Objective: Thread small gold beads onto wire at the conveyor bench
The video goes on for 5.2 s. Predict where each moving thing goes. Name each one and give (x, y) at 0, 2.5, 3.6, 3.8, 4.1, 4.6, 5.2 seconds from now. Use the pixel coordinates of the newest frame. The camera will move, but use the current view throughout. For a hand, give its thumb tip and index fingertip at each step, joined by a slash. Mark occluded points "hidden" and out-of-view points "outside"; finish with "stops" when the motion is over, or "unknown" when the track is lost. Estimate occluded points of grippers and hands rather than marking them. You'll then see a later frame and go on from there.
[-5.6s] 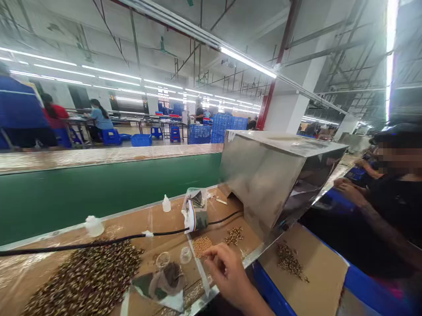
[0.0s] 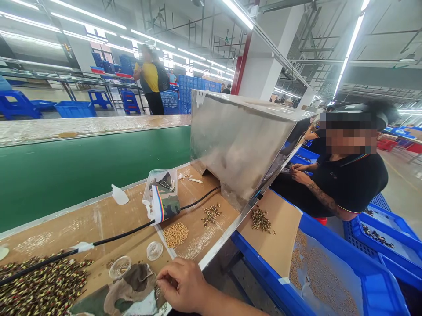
thin wooden pick: (150, 276) (145, 281) (110, 287) (107, 288) (112, 283) (116, 280) (117, 281)
small dark and gold ornament piece: hidden outside (91, 306) (93, 305) (96, 302) stops
right hand: (159, 286)/(157, 284) (158, 285)/(156, 291) (118, 283)/(118, 277) (114, 284)/(115, 282) (117, 274)/(119, 274) (122, 268)/(129, 269) (126, 271)/(133, 272)

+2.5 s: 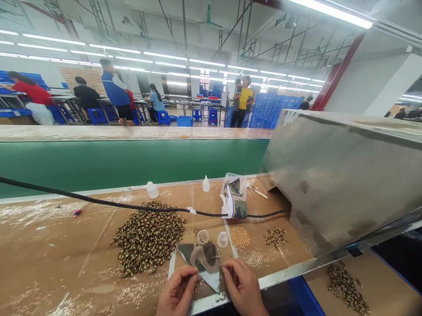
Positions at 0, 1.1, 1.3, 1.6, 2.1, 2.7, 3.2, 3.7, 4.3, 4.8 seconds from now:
thin wooden pick: (217, 258) (200, 245) (199, 245) (201, 244) (203, 243) (205, 244) (202, 247) (202, 242) (200, 244) (207, 238)
small dark and gold ornament piece: (198, 273) (193, 251) stops
left hand: (196, 279)/(196, 273) (191, 252)/(190, 251) stops
right hand: (226, 269)/(223, 273) (206, 247)/(204, 242) (204, 245)/(201, 244) (206, 240)/(204, 241) (209, 237)/(210, 241) (212, 241)/(213, 245) (209, 244)/(209, 248) (209, 241)/(209, 244) (204, 238)/(203, 241) (213, 235)/(214, 239)

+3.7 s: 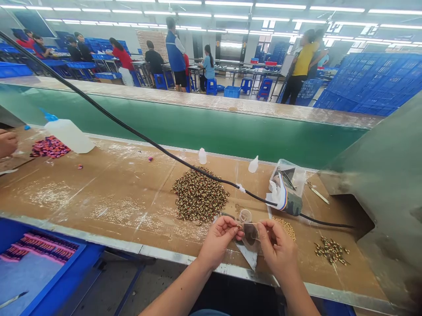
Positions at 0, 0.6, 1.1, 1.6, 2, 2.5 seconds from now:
right hand: (259, 226)/(256, 228) (252, 220)/(247, 220) (262, 221)/(259, 223) (257, 224)/(255, 228) (255, 226)/(253, 230) (253, 229)/(250, 232)

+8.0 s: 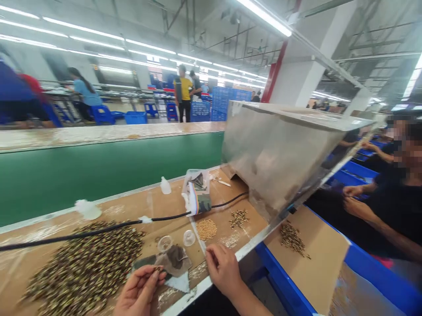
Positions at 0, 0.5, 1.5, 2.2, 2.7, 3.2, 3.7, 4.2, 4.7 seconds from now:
small dark and gold ornament piece: hidden (156, 271) (155, 272) (155, 271) (156, 271) (156, 271) (156, 271) (158, 274) (164, 274)
right hand: (209, 253)/(205, 256) (208, 253)/(205, 255) (217, 246)/(216, 248) (210, 240)/(208, 242) (211, 240)/(209, 243) (211, 241)/(210, 246) (209, 241)/(209, 245) (205, 243)/(206, 248) (178, 271)/(179, 268)

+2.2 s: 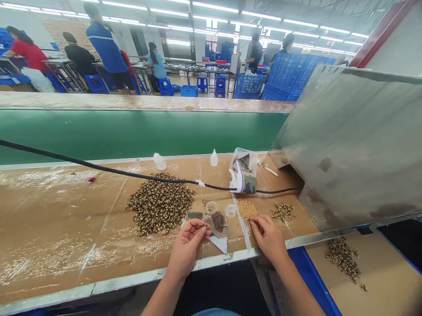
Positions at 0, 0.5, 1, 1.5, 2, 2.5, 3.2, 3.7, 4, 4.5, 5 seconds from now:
small dark and gold ornament piece: (206, 226) (207, 226) (207, 226) (207, 226) (209, 230) (214, 233) (215, 232) (216, 231) (218, 233) (219, 237) (219, 238)
left hand: (208, 227)/(203, 226) (208, 227)/(203, 226) (208, 228)/(203, 226) (207, 228)/(203, 226) (209, 229)/(206, 229) (213, 232)/(209, 231) (214, 232)/(212, 232) (216, 232)/(212, 231) (216, 232)/(212, 232) (219, 237)/(214, 235) (220, 238)/(215, 236)
right hand: (253, 221)/(249, 222) (254, 221)/(250, 223) (253, 223)/(250, 226) (251, 221)/(249, 224) (247, 222)/(246, 226) (224, 235)/(224, 232) (221, 238)/(219, 233) (224, 234)/(220, 233) (226, 231)/(224, 234) (224, 235)/(222, 239) (223, 236)/(222, 241)

